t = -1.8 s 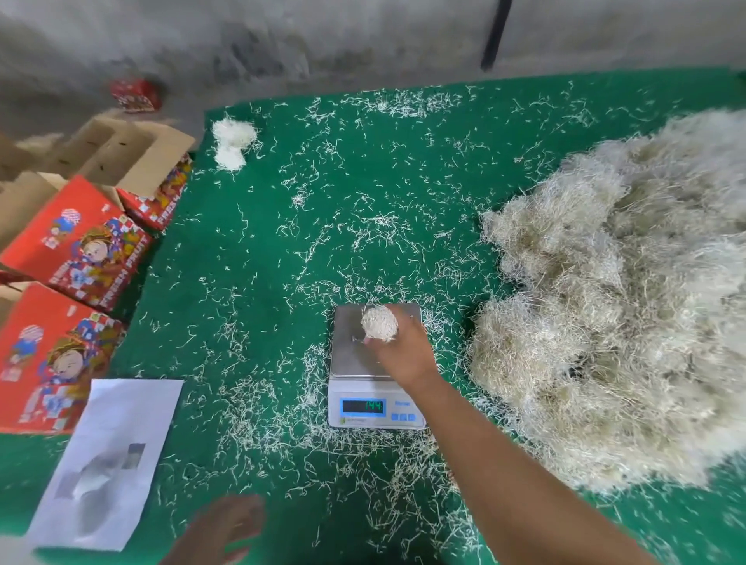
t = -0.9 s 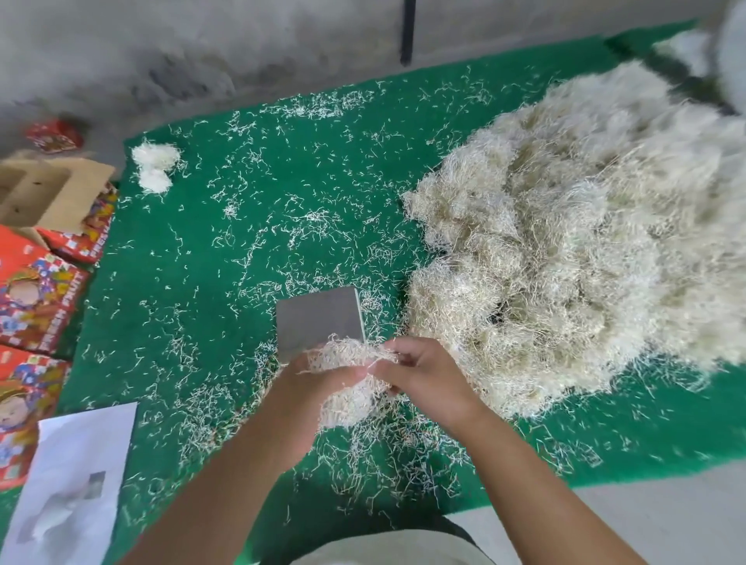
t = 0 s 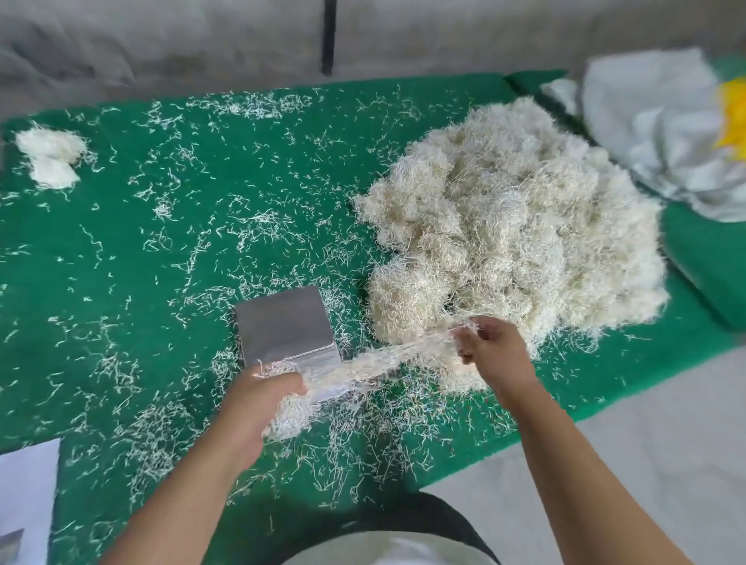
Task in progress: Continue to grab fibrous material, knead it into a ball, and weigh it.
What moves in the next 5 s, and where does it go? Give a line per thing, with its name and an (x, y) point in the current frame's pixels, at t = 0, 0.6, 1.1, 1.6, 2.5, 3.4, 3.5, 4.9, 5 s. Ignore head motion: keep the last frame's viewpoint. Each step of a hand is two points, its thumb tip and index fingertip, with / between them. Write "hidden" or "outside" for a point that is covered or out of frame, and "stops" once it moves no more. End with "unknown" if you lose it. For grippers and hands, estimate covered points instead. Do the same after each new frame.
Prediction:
white shredded fiber ball: (289, 404) (311, 378) (332, 354) (392, 322) (389, 251) (344, 131) (346, 143) (270, 316) (271, 317)
right hand: (457, 331)/(455, 334) (495, 287)/(497, 293) (368, 280)/(338, 288) (384, 309)/(367, 322) (381, 195)/(355, 207) (331, 95)/(290, 134) (334, 122)/(319, 173) (404, 369)/(404, 369) (401, 366)/(400, 364)

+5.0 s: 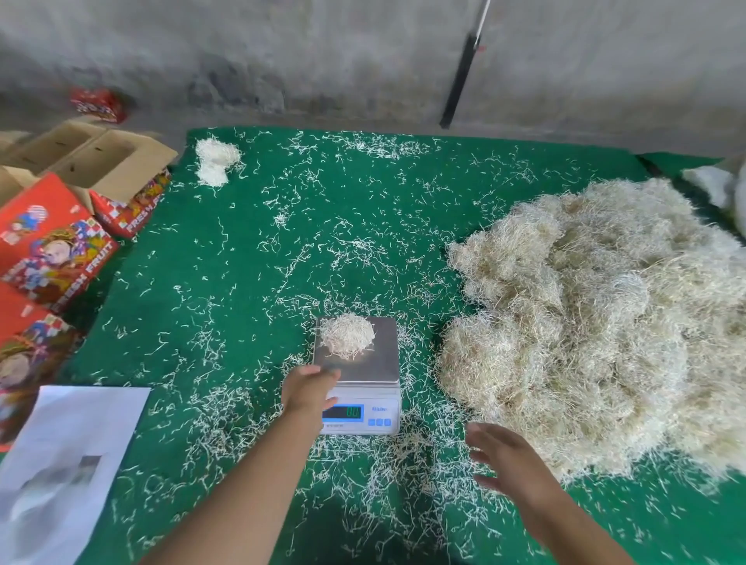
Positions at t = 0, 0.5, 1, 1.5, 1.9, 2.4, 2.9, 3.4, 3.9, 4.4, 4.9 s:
white shredded fiber ball: (347, 334) (347, 334) (347, 334) (347, 334) (377, 351) (417, 425) (436, 406) (411, 331) (525, 401) (515, 360) (426, 378)
left hand: (338, 374)/(324, 371) (273, 442)/(267, 434) (287, 435)/(281, 426) (336, 372)/(294, 349) (377, 367)/(375, 332) (442, 370)/(425, 359) (447, 368)/(404, 361) (417, 298)/(388, 326) (520, 380)/(512, 355) (534, 363)/(515, 369) (444, 391)/(417, 353)
right hand: (468, 429)/(466, 426) (442, 413)/(437, 409) (452, 416)/(445, 412) (463, 427)/(457, 426) (475, 443)/(470, 438) (431, 386)/(440, 405) (468, 379)/(489, 395) (653, 390)/(658, 404) (589, 351)/(567, 324) (515, 331)/(485, 353) (411, 358)/(395, 361)

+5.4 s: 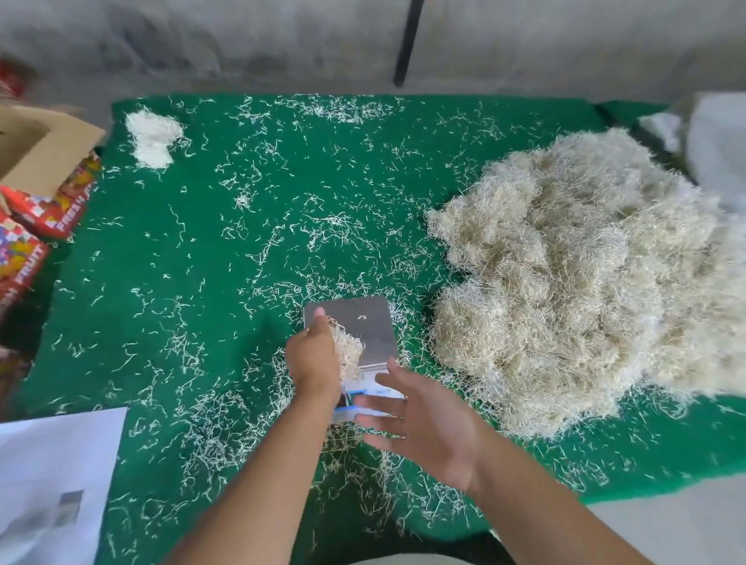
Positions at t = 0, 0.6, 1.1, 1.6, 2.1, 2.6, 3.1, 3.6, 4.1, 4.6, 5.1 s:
white shredded fiber ball: (343, 352) (353, 333) (350, 336) (350, 336) (350, 336) (364, 331) (366, 355) (354, 336) (423, 335) (365, 316) (325, 252)
left hand: (316, 307)/(324, 341) (349, 327)/(333, 330) (276, 366)/(281, 359) (280, 362)/(286, 354) (296, 356)/(302, 348) (387, 349)/(364, 296) (372, 370)/(374, 344) (364, 342)/(327, 315) (431, 340)/(429, 323) (348, 292)/(360, 300) (255, 297)/(237, 278)
right hand: (388, 361)/(371, 379) (438, 398)/(417, 407) (448, 393)/(430, 392) (442, 389)/(425, 388) (455, 387)/(441, 388) (466, 395)/(451, 396) (469, 403)/(452, 404) (458, 413)/(441, 415) (457, 383)/(448, 380) (357, 318)/(361, 296) (318, 248)/(344, 234)

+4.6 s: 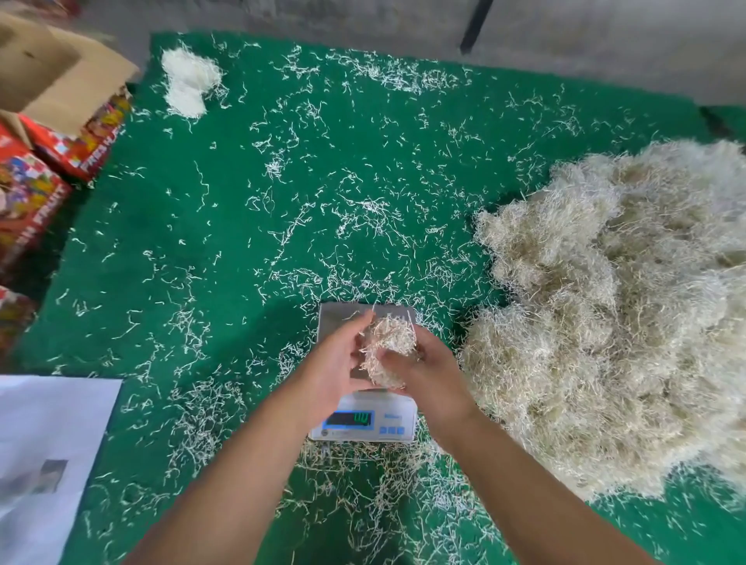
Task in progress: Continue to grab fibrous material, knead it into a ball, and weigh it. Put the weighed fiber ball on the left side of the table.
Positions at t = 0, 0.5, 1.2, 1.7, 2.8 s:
white shredded fiber ball: (389, 347) (354, 256) (242, 161) hidden (178, 134)
left hand: (374, 312)/(386, 320) (272, 283)/(255, 257) (284, 270)/(267, 249) unknown
right hand: (379, 346)/(388, 319) (347, 250)/(381, 233) (234, 162)/(252, 148) unknown

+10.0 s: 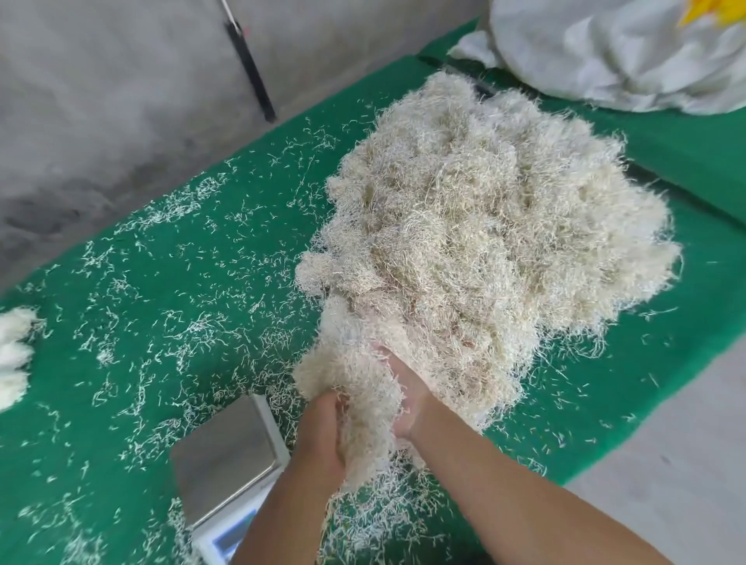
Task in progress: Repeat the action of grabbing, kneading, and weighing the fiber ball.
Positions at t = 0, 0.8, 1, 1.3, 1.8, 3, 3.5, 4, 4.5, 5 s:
loose white fiber clump: (356, 396) (337, 474) (342, 466) (357, 470) (361, 496) (308, 497) (316, 472) (360, 410) (290, 434) (307, 511)
left hand: (341, 393)/(368, 402) (318, 457)/(328, 451) (330, 435)/(342, 429) (351, 431)/(363, 443) (359, 446)/(351, 453) (313, 468)/(294, 436) (269, 395)/(297, 406) (338, 443)/(347, 379) (229, 405)/(310, 387) (295, 435)/(306, 459)
right hand: (365, 349)/(363, 378) (409, 288)/(422, 296) (395, 328)/(414, 338) (425, 401)/(459, 365) (456, 379)/(470, 371) (454, 441)/(458, 405) (330, 460)/(306, 437) (345, 332)/(347, 361) (291, 341)/(285, 374) (293, 466)/(301, 406)

